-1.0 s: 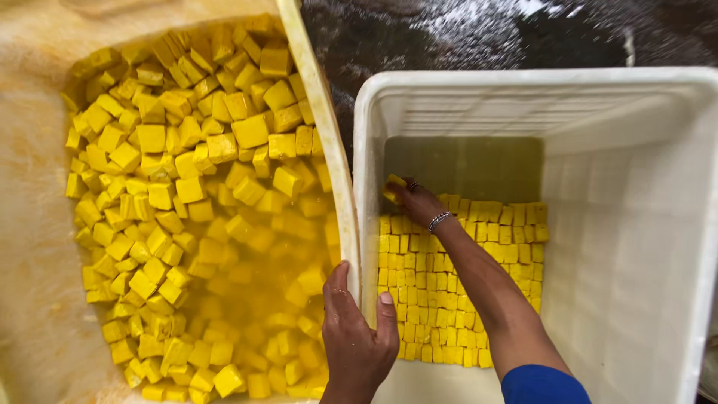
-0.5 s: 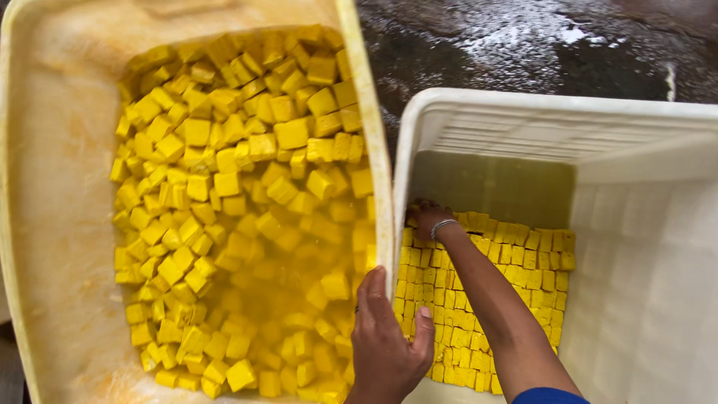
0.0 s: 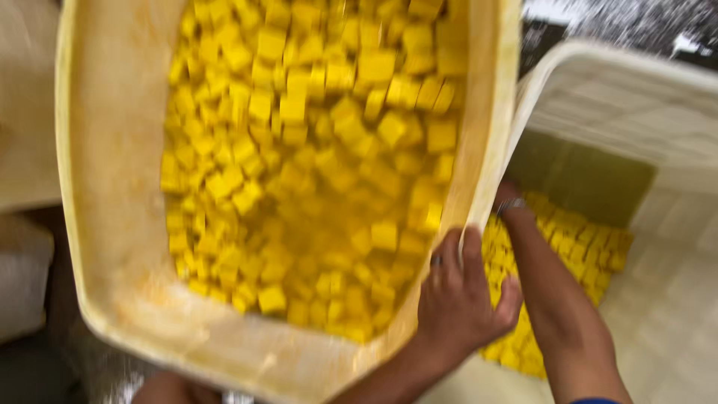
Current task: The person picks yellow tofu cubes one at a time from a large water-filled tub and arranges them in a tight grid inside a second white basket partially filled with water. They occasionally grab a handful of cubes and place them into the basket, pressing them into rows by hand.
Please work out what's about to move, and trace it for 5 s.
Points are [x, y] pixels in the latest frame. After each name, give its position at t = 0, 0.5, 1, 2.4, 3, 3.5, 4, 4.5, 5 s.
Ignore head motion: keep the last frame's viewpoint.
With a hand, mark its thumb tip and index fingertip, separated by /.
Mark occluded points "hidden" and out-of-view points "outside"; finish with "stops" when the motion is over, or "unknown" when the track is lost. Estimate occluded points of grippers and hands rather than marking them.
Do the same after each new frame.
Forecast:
handful of yellow tofu cubes: hidden hidden hidden [376, 204] [379, 209] [382, 214] [370, 198] [352, 203] [351, 198]
handful of yellow tofu cubes: hidden hidden hidden hidden [340, 257] [354, 264] [336, 260] [290, 228] [360, 282]
left hand: [509, 275]/[468, 219] [482, 233]/[486, 205] [303, 278]/[303, 262] [319, 269]/[330, 254] [336, 271]/[343, 244] [348, 283]/[360, 251] [332, 273]/[342, 245] [292, 229]/[300, 213] [360, 287]/[372, 253]
right hand: [463, 174]/[470, 165] [390, 213]/[379, 203] [397, 202]/[401, 197] [369, 216]/[384, 187] [370, 255]/[362, 236] [377, 229]/[385, 200] [361, 222]/[372, 191] [347, 210]/[356, 197] [348, 220]/[346, 176]

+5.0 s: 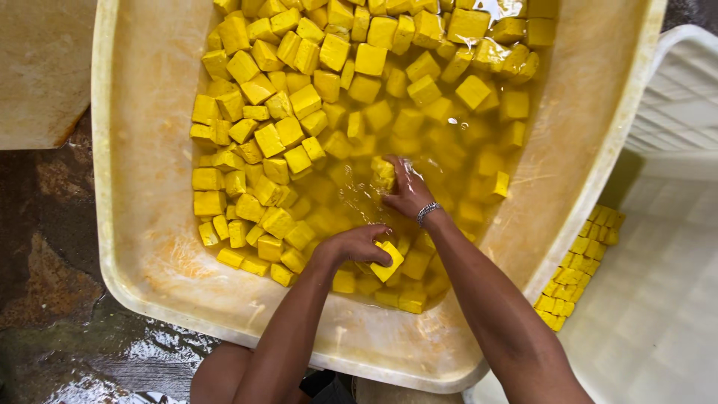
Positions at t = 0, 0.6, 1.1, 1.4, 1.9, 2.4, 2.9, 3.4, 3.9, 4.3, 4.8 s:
handful of yellow tofu cubes: [384, 175] [425, 197] [666, 268] [616, 203] hidden hidden hidden hidden hidden hidden hidden
handful of yellow tofu cubes: [386, 260] [391, 266] [382, 241] [643, 217] [658, 186] [646, 183] [706, 198] [699, 198] [699, 204] [694, 195] outside
left hand: [391, 264]/[394, 232] [395, 269]/[388, 254] [385, 250]/[391, 233] [651, 248]/[624, 138] [678, 184]/[652, 157] [669, 183]/[644, 149] [709, 164]/[692, 165] [702, 163]/[690, 160] [681, 172]/[676, 145] [692, 186]/[684, 156] [688, 184]/[681, 169]
right hand: [378, 198]/[381, 153] [428, 224]/[425, 175] [679, 282]/[681, 241] [607, 220]/[629, 189] [560, 227]/[551, 203] [682, 215]/[711, 195] [690, 214]/outside [664, 211]/outside [711, 223]/outside [686, 208]/[703, 211] outside

